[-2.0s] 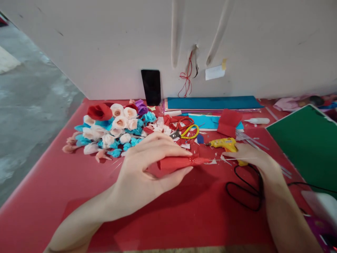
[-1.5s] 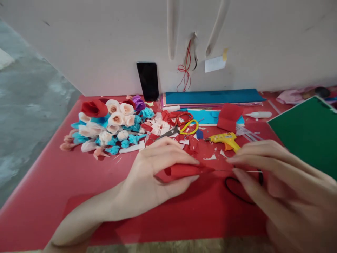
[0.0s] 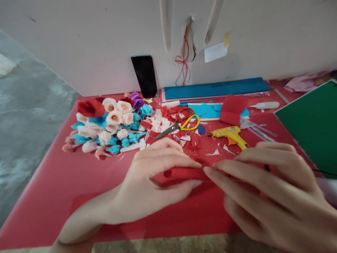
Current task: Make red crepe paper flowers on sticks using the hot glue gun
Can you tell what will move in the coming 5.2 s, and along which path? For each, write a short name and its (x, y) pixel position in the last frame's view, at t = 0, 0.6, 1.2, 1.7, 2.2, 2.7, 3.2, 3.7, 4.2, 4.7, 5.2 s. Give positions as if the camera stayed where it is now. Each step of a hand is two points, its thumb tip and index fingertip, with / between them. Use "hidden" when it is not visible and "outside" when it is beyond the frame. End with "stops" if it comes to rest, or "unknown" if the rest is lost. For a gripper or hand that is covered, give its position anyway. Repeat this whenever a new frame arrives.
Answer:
red crepe paper flower on a stick: (185, 173) (182, 171) (182, 170) (182, 172) (182, 187) (182, 181) (211, 169) (213, 140) (188, 156) (185, 160) (185, 160)
left hand: (197, 177)/(203, 169) (198, 179)/(201, 169) (198, 180)/(202, 164) (199, 186)/(199, 157) (196, 194)/(200, 180) (195, 182)/(199, 174) (190, 168)/(193, 155) (175, 160)/(169, 168) (141, 181)/(147, 180) (139, 182)/(141, 181) (138, 182)/(143, 177)
right hand: (225, 183)/(213, 182) (225, 186)/(211, 186) (209, 173)/(209, 170) (208, 170)/(209, 170) unknown

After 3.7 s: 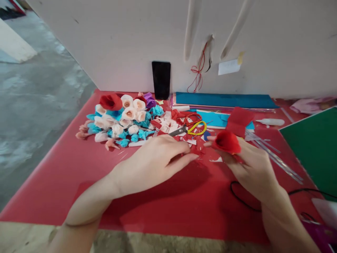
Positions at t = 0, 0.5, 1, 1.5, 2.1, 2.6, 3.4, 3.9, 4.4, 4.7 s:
red crepe paper flower on a stick: (227, 143) (201, 155) (196, 159) stops
left hand: (192, 156)/(184, 163) (149, 175)/(154, 175) (146, 176)/(148, 175) (145, 176)/(150, 172) (144, 179)/(149, 180) (144, 178)/(150, 175) (140, 180)/(147, 180) (140, 182)/(144, 183) stops
right hand: (219, 149)/(213, 150) (211, 161)/(202, 154) (211, 165)/(198, 156) (210, 162)/(199, 155) (208, 162)/(198, 154) stops

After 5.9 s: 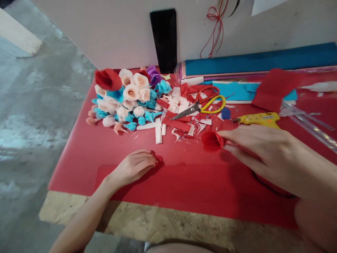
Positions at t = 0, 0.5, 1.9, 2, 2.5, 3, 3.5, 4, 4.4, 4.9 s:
red crepe paper flower on a stick: (213, 141) (220, 130) hidden hidden (282, 160) (264, 130) (256, 116) (252, 115) (265, 122) (241, 168)
red crepe paper petal: (158, 160) (156, 161) hidden hidden hidden (278, 140) hidden (259, 122) (267, 135) (265, 183)
left hand: (151, 164)/(156, 165) (154, 150)/(152, 146) unknown
right hand: (229, 145)/(217, 135) (236, 145)/(227, 135) (294, 151)/(301, 167) (289, 151)/(293, 163) (282, 147)/(292, 161) (263, 145)/(276, 150) (251, 150)/(291, 137) (260, 145)/(261, 140) (278, 147)/(273, 145) (268, 175)/(275, 171)

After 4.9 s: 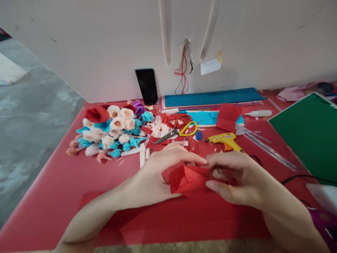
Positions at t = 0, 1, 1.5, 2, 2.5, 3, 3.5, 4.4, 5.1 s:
red crepe paper flower on a stick: (187, 179) (192, 185) (191, 184) (189, 186) (188, 177) (192, 179) (193, 180) (189, 182) (191, 182)
left hand: (198, 191)/(205, 166) (200, 189)/(206, 178) (195, 189)/(203, 175) (196, 185)/(202, 184) (197, 189)/(201, 187) (193, 183)/(200, 186) (199, 182)/(205, 186) (192, 179)/(206, 163) (201, 183)/(204, 179)
right hand: (205, 182)/(207, 178) (210, 185)/(207, 180) (209, 182)/(207, 179) (210, 181)/(203, 180) (215, 186)/(208, 185) (215, 187)/(212, 187) (214, 187)/(209, 184) (207, 184)/(208, 184) (210, 185)/(205, 181)

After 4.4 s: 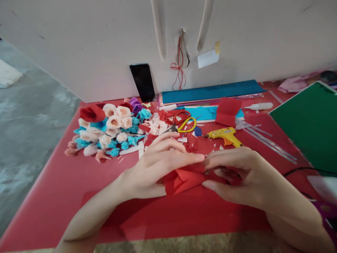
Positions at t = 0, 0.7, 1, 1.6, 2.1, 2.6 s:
red crepe paper flower on a stick: (185, 180) (187, 179) (186, 176) (186, 177) (184, 177) (168, 166)
left hand: (188, 176)/(202, 160) (197, 181)/(200, 176) (193, 175)/(194, 185) (187, 175)/(192, 187) (186, 174)/(188, 186) (167, 167)/(170, 173)
right hand: (204, 181)/(205, 180) (207, 182)/(202, 178) (208, 182)/(202, 178) (212, 181)/(205, 179) (206, 180)/(198, 176) (242, 124)/(241, 121)

